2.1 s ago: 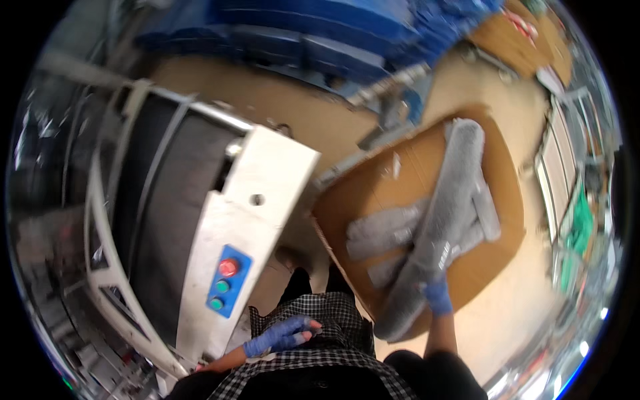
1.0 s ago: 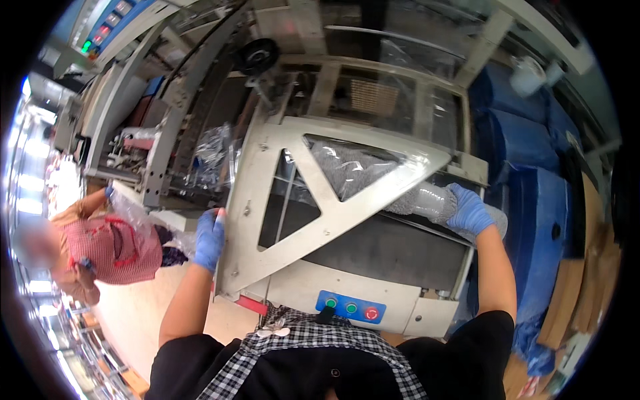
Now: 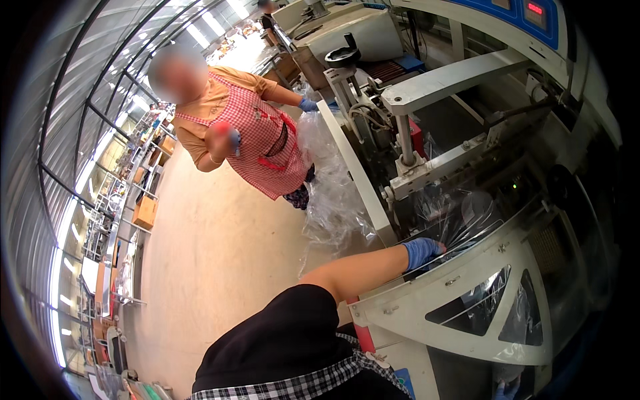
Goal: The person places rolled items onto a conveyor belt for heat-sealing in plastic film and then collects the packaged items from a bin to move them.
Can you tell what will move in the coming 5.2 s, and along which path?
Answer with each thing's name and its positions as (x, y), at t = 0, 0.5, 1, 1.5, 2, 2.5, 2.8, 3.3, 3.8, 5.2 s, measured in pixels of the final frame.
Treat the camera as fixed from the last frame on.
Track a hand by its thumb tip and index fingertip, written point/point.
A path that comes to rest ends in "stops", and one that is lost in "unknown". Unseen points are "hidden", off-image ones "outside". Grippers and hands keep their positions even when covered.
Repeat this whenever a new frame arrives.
rolled grey fluffy mat: (500, 275) (501, 266) (481, 231) (481, 231) hidden hidden hidden hidden hidden hidden
clear plastic wrapping film: (452, 220) (471, 216) (465, 216) (456, 214) (461, 219) (456, 220) (455, 229) stops
left hand: (443, 250)/(444, 250) (451, 225)/(452, 235) (452, 221)/(454, 240) (450, 235)/(452, 244) (450, 241)/(452, 249) (428, 250)/(428, 257) (405, 275)/(407, 270) (382, 310)/(397, 299) (286, 190)/(254, 152) (338, 387)/(343, 388)
right hand: (502, 383)/(518, 376) (498, 359)/(509, 355) (484, 358)/(492, 354) (511, 370)/(508, 366) (516, 367)/(513, 362) (498, 370)/(495, 367) (419, 389)/(411, 392) (392, 363)/(390, 360) (384, 396)/(378, 395) outside

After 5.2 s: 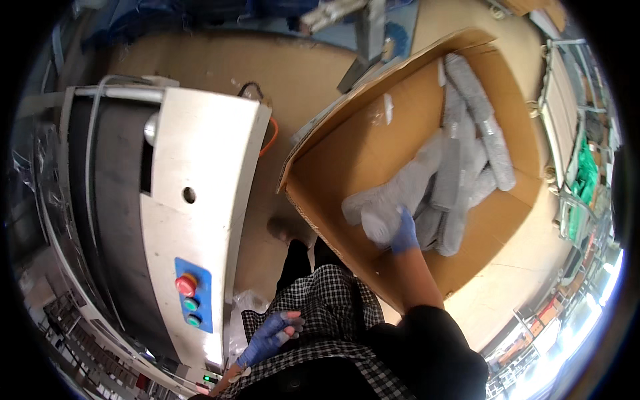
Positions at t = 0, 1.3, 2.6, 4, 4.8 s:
rolled grey fluffy mat: (405, 190) (31, 208) (114, 275) (124, 332) hidden
left hand: (290, 333)/(295, 314) (122, 354)/(121, 349) (160, 337)/(160, 333) (156, 343)/(156, 336) (157, 350)/(160, 342)
right hand: (400, 207)/(389, 203) (95, 66)/(79, 46) (107, 175)/(101, 160) (104, 256)/(109, 253) (118, 251)/(134, 247)

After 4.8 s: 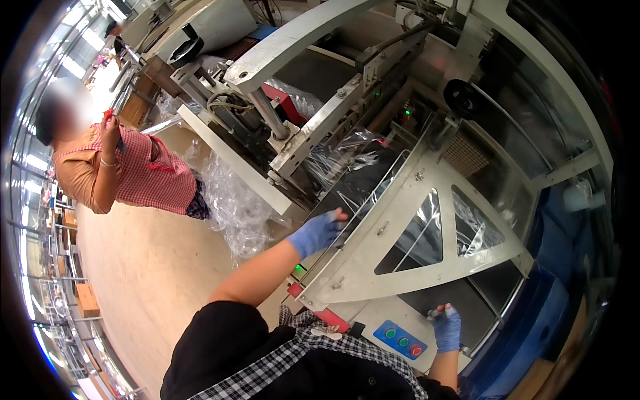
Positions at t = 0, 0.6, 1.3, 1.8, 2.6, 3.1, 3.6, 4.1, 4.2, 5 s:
rolled grey fluffy mat: hidden hidden (387, 389) (387, 393) (443, 398) (520, 321) (486, 233) (459, 214) (452, 206) (399, 169)
left hand: (339, 213)/(342, 217) (374, 346)/(379, 338) (359, 380)/(358, 374) (336, 352)/(336, 348) outside/(413, 399) (425, 306)/(438, 283) (327, 196)/(340, 214) (350, 189)/(359, 197) (345, 192)/(352, 199) (346, 193)/(350, 194)
right hand: (450, 306)/(443, 309) (407, 364)/(398, 373) (357, 375)/(354, 386) (368, 379)/(364, 384) outside (510, 337)/(523, 325) (492, 275)/(513, 250) (499, 286)/(506, 281) (493, 281)/(498, 275) (469, 269)/(471, 261)

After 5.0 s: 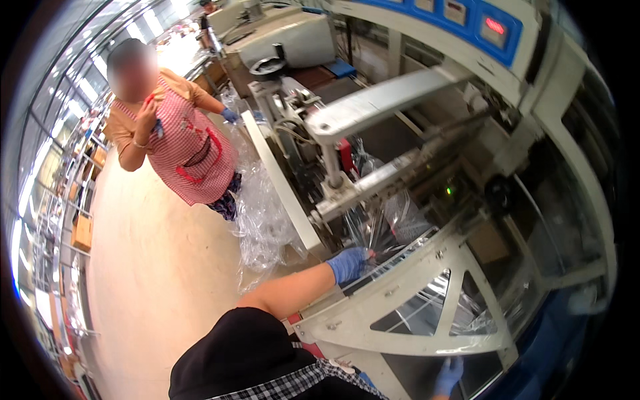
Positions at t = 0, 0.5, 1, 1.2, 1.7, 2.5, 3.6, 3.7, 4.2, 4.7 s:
rolled grey fluffy mat: (425, 250) (396, 225) (396, 225) (396, 225) hidden hidden hidden hidden hidden hidden
rolled grey fluffy mat: hidden hidden hidden hidden outside outside (461, 399) (471, 390) (462, 302) (446, 291)
clear plastic wrapping film: (382, 225) (383, 233) (374, 227) (374, 224) hidden hidden (410, 236) (410, 236) (383, 208) (376, 208)
left hand: (370, 253)/(372, 255) (374, 256)/(376, 260) (373, 249)/(378, 259) (363, 251)/(365, 258) outside (290, 382)/(291, 380) (381, 373)/(389, 366) (391, 333)/(394, 326) (355, 228)/(359, 253) (355, 237)/(359, 243)
right hand: (450, 358)/(454, 352) (471, 356)/(468, 350) (400, 393)/(397, 393) outside outside outside outside outside (474, 357)/(497, 335) (461, 364)/(471, 358)

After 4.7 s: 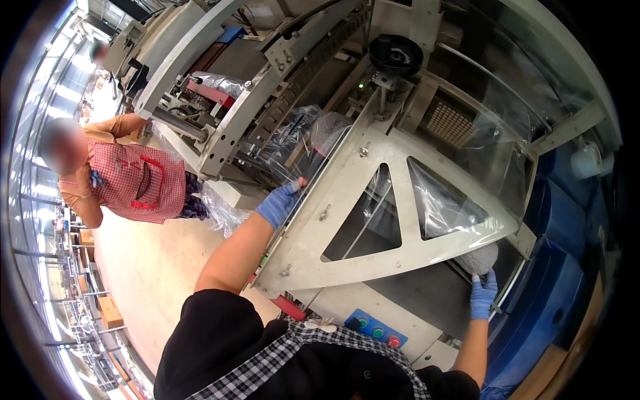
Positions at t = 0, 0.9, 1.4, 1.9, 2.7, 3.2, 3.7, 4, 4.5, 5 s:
rolled grey fluffy mat: (425, 200) (341, 142) (313, 124) (313, 124) hidden hidden hidden hidden hidden hidden
rolled grey fluffy mat: (355, 385) (355, 385) (355, 385) (355, 385) (355, 385) (382, 359) (371, 391) (455, 360) (495, 290) (446, 198)
clear plastic wrapping film: (300, 145) (299, 143) (300, 142) (293, 145) hidden hidden hidden hidden (318, 152) (303, 139)
left hand: (298, 181)/(306, 185) (310, 169)/(324, 175) (295, 178)/(306, 181) (304, 172)/(311, 179) (341, 355)/(345, 352) (328, 327)/(331, 324) (336, 363)/(340, 360) (368, 357)/(376, 355) (380, 303)/(385, 292) (293, 180)/(288, 182)
right hand: (475, 276)/(484, 266) (424, 212)/(423, 209) (372, 188)/(380, 175) (418, 307)/(420, 299) (351, 353)/(353, 360) (378, 344)/(374, 345) (318, 389)/(331, 391) outside (503, 337)/(514, 331) (485, 239)/(493, 218)

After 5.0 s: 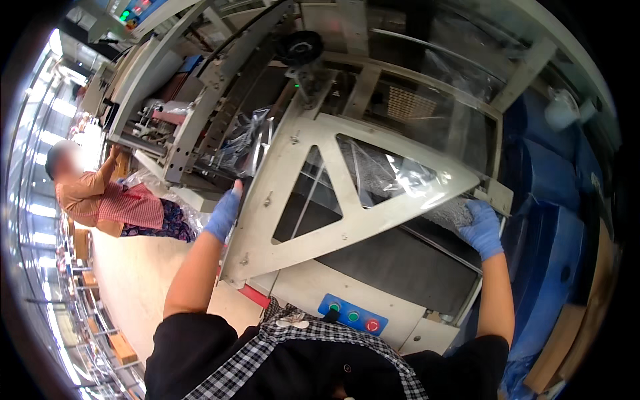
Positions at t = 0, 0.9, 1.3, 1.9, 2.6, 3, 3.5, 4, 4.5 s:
rolled grey fluffy mat: (400, 185) (256, 128) (256, 128) (256, 128) hidden hidden hidden hidden hidden
rolled grey fluffy mat: (365, 389) (365, 389) (365, 389) (365, 389) (365, 389) (365, 389) (385, 380) (407, 399) (447, 274)
left hand: (244, 186)/(245, 189) (239, 164)/(256, 171) (241, 171)/(252, 177) (254, 176)/(264, 180) (310, 272)/(312, 257) (305, 360)/(312, 355) (297, 335)/(300, 330) (326, 362)/(335, 361) (312, 288)/(330, 280)
right hand: (460, 227)/(466, 202) (435, 235)/(433, 223) (424, 215)/(423, 210) (395, 290)/(394, 292) (353, 369)/(351, 370) (343, 348)/(345, 353) (359, 354)/(355, 354) (336, 395)/(351, 399) (464, 347)/(477, 343)

